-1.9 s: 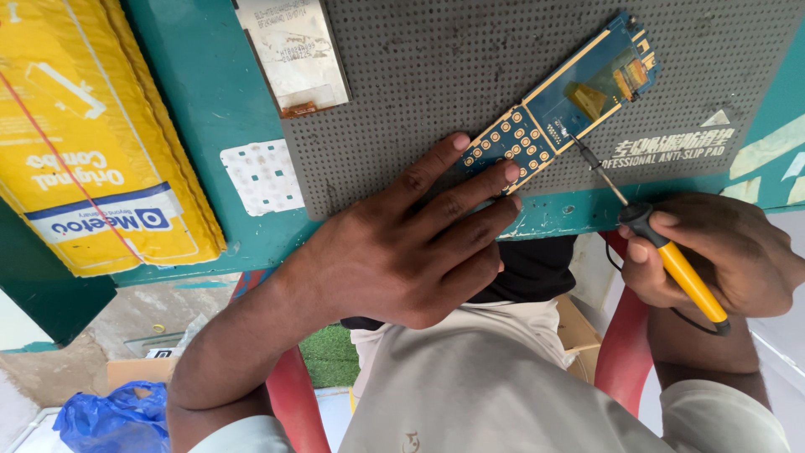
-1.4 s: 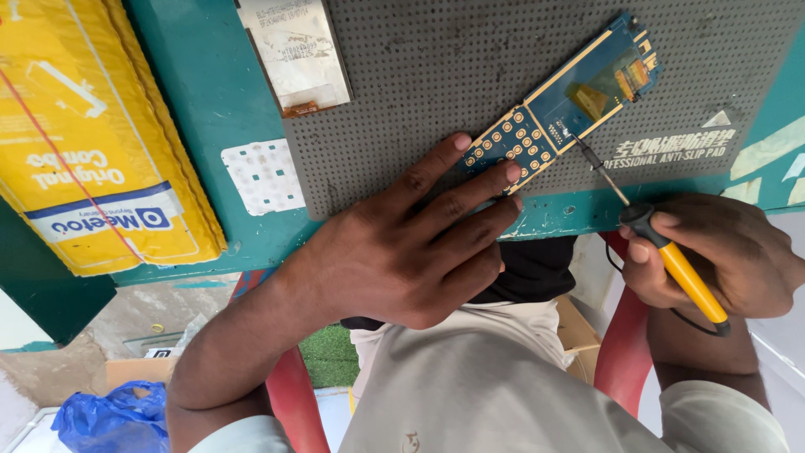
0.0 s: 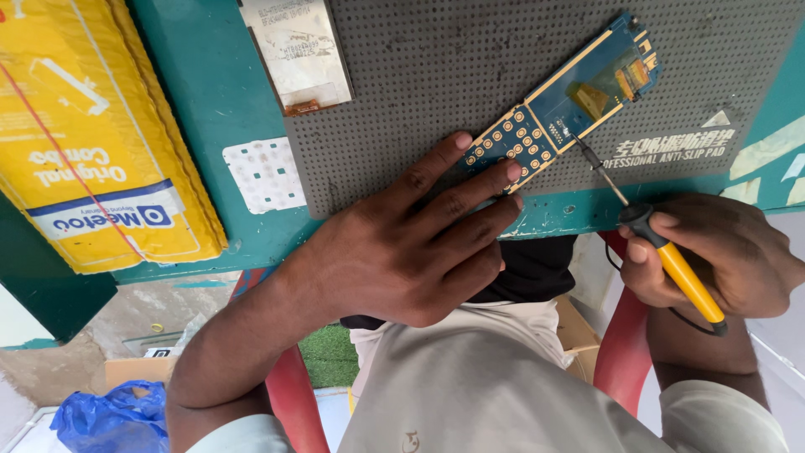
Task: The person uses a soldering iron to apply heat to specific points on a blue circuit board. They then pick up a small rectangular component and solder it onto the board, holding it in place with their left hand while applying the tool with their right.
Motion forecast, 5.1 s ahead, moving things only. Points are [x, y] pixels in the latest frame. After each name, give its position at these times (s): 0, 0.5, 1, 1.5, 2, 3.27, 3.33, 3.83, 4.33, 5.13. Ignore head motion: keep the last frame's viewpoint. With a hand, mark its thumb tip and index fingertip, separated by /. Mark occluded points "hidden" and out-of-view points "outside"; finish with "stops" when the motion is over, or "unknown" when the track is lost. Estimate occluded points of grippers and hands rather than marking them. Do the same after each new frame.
yellow-handled soldering iron: [657, 242] [657, 241] [660, 240] [676, 241] [726, 211] [723, 203] [724, 201] [709, 171] [709, 166] [708, 163]
small black LCD screen with white edge: hidden hidden hidden hidden hidden [559, 373] [538, 337] [431, 429] [398, 97] [416, 92]
left hand: [490, 255]/[454, 246] [491, 256]/[454, 246] [489, 253]/[455, 244] [488, 258]/[461, 244] [445, 211]/[446, 204] [445, 198]/[455, 230] [440, 190]/[451, 220] [369, 254]/[352, 191] outside [316, 105]/outside
right hand: [627, 227]/[668, 220] [629, 228]/[671, 219] [630, 225]/[674, 217] [645, 232]/[689, 214] [717, 217]/[733, 193] [709, 202]/[733, 178] [707, 201]/[731, 177] [692, 175]/[712, 161] [695, 166]/[712, 153] [690, 161]/[707, 146]

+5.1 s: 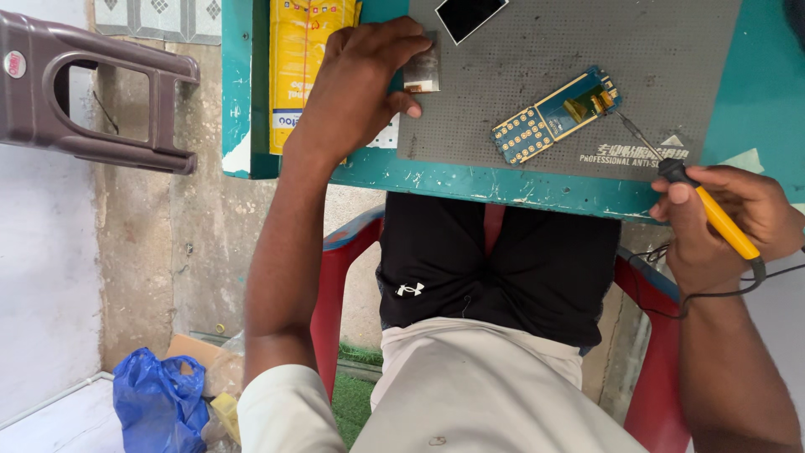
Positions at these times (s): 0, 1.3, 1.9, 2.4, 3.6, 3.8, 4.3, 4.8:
small LCD screen with silver back and orange ribbon: [420, 63] [475, 143] [473, 145] [479, 138] [478, 133] [482, 137] [471, 156] [487, 135]
left hand: [421, 112]/[426, 49] [461, 152]/[457, 143] [474, 154]/[466, 145] [453, 149]/[485, 126] [488, 136]/[499, 108] [505, 139]/[505, 108] [494, 146]/[488, 127] [496, 128]/[525, 99]
right hand: [677, 182]/[691, 175] [691, 181]/[713, 175] [691, 185]/[707, 182] stops

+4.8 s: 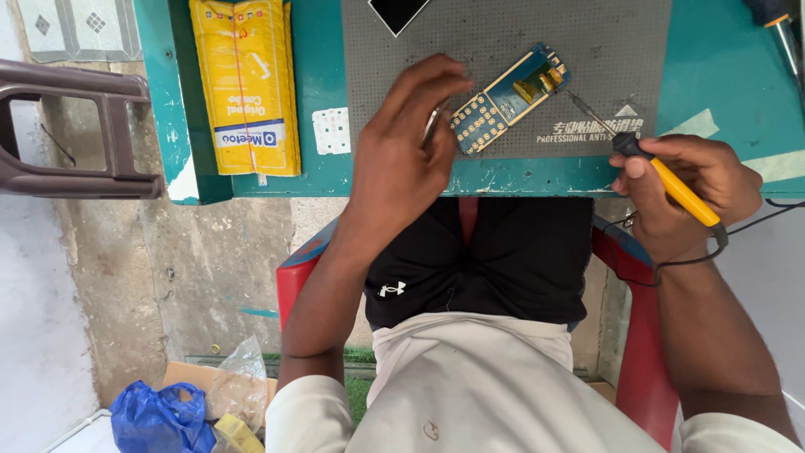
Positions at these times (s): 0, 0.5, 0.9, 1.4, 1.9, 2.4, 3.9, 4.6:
yellow-handled soldering iron: [650, 157] [652, 156] [649, 155] [655, 159] [662, 159] [658, 160] [626, 229] [617, 212]
small LCD screen with silver back and orange ribbon: [431, 125] [416, 123] [416, 114] [497, 67] [486, 91] [483, 114] [550, 234] [530, 217]
left hand: [441, 116]/[463, 83] [447, 134]/[429, 109] [442, 123]/[423, 104] [500, 92]/[493, 43] [478, 84]/[496, 78] [464, 108]/[485, 91] [510, 250]/[524, 232] [528, 245]/[541, 228]
right hand: [633, 156]/[653, 143] [636, 153]/[656, 140] [631, 153]/[650, 140] [641, 156]/[659, 143] [644, 152]/[661, 143] [643, 152]/[658, 142] [597, 239]/[587, 232] [565, 231]/[576, 215]

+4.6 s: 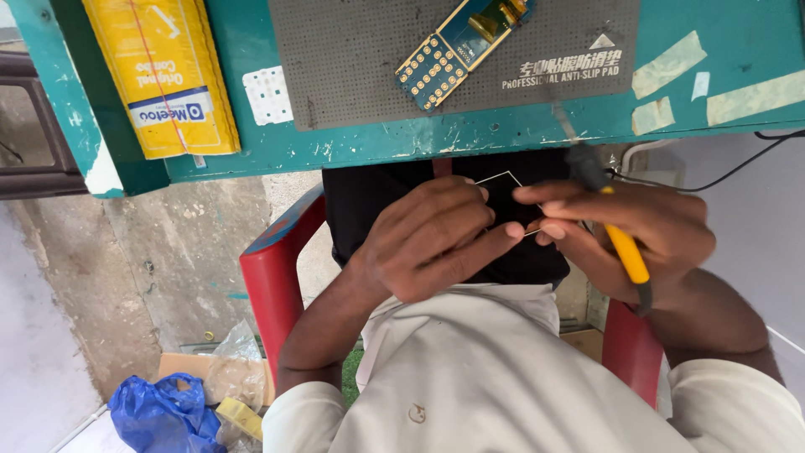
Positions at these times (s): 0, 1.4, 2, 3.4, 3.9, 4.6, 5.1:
yellow-handled soldering iron: [605, 195] [577, 209] [582, 203] [615, 126] [634, 119] [636, 129] [613, 174]
small LCD screen with silver back and orange ribbon: [506, 205] [496, 199] [503, 209] [436, 67] [415, 104] [443, 105] [458, 93]
left hand: [503, 237]/[515, 224] [490, 233]/[507, 231] [477, 234]/[509, 215] [442, 110]/[426, 47] [444, 138]/[423, 91] [461, 129]/[418, 51] [478, 118]/[430, 51]
right hand: [545, 217]/[557, 199] [522, 226]/[529, 208] [525, 230]/[541, 203] [578, 133]/[580, 113] [596, 133]/[598, 106] [615, 155]/[618, 109] [597, 185]/[608, 153]

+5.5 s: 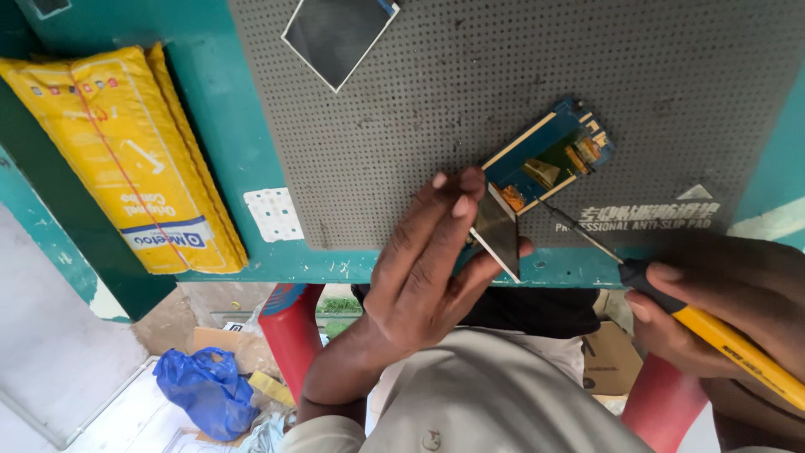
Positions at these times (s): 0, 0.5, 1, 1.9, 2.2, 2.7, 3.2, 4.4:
yellow-handled soldering iron: [674, 308] [648, 317] [655, 318] [661, 321] [659, 321] [654, 320] [652, 320] [647, 320]
left hand: [519, 247]/[458, 188] [528, 257]/[462, 197] [525, 258]/[466, 200] [525, 249]/[469, 201] [527, 246]/[471, 203] stops
right hand: [642, 299]/[668, 272] [634, 299]/[635, 279] [629, 294]/[634, 274] [627, 300]/[635, 278] [627, 301]/[635, 279] [623, 303]/[635, 281] [621, 305]/[632, 280] [616, 310]/[633, 284]

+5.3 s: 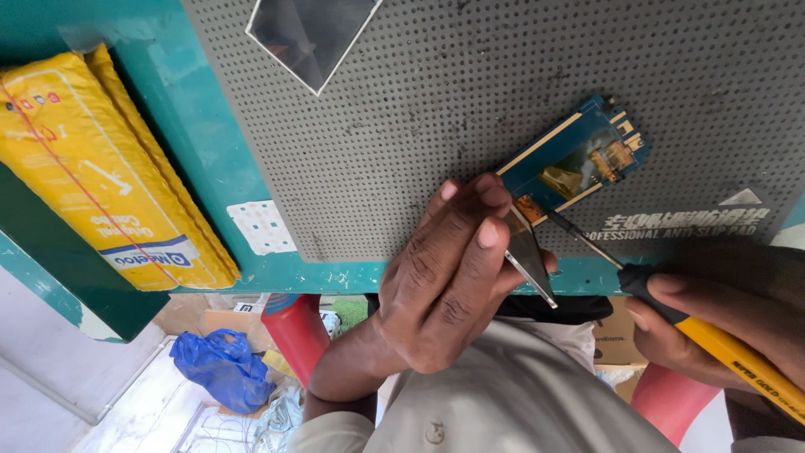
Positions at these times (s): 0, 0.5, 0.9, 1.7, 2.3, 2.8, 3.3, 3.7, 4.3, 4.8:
yellow-handled soldering iron: [677, 318] [679, 321] [682, 324] [687, 327] [690, 331] [689, 332] [698, 338] [688, 331] [697, 322] [690, 263]
right hand: [640, 308]/[664, 281] [639, 309]/[666, 282] [643, 308]/[667, 286] [647, 315]/[651, 298] [643, 320]/[660, 297] [643, 330]/[673, 297] [643, 326]/[677, 301] [644, 327]/[673, 299] [653, 310]/[687, 285] [646, 273]/[682, 233]

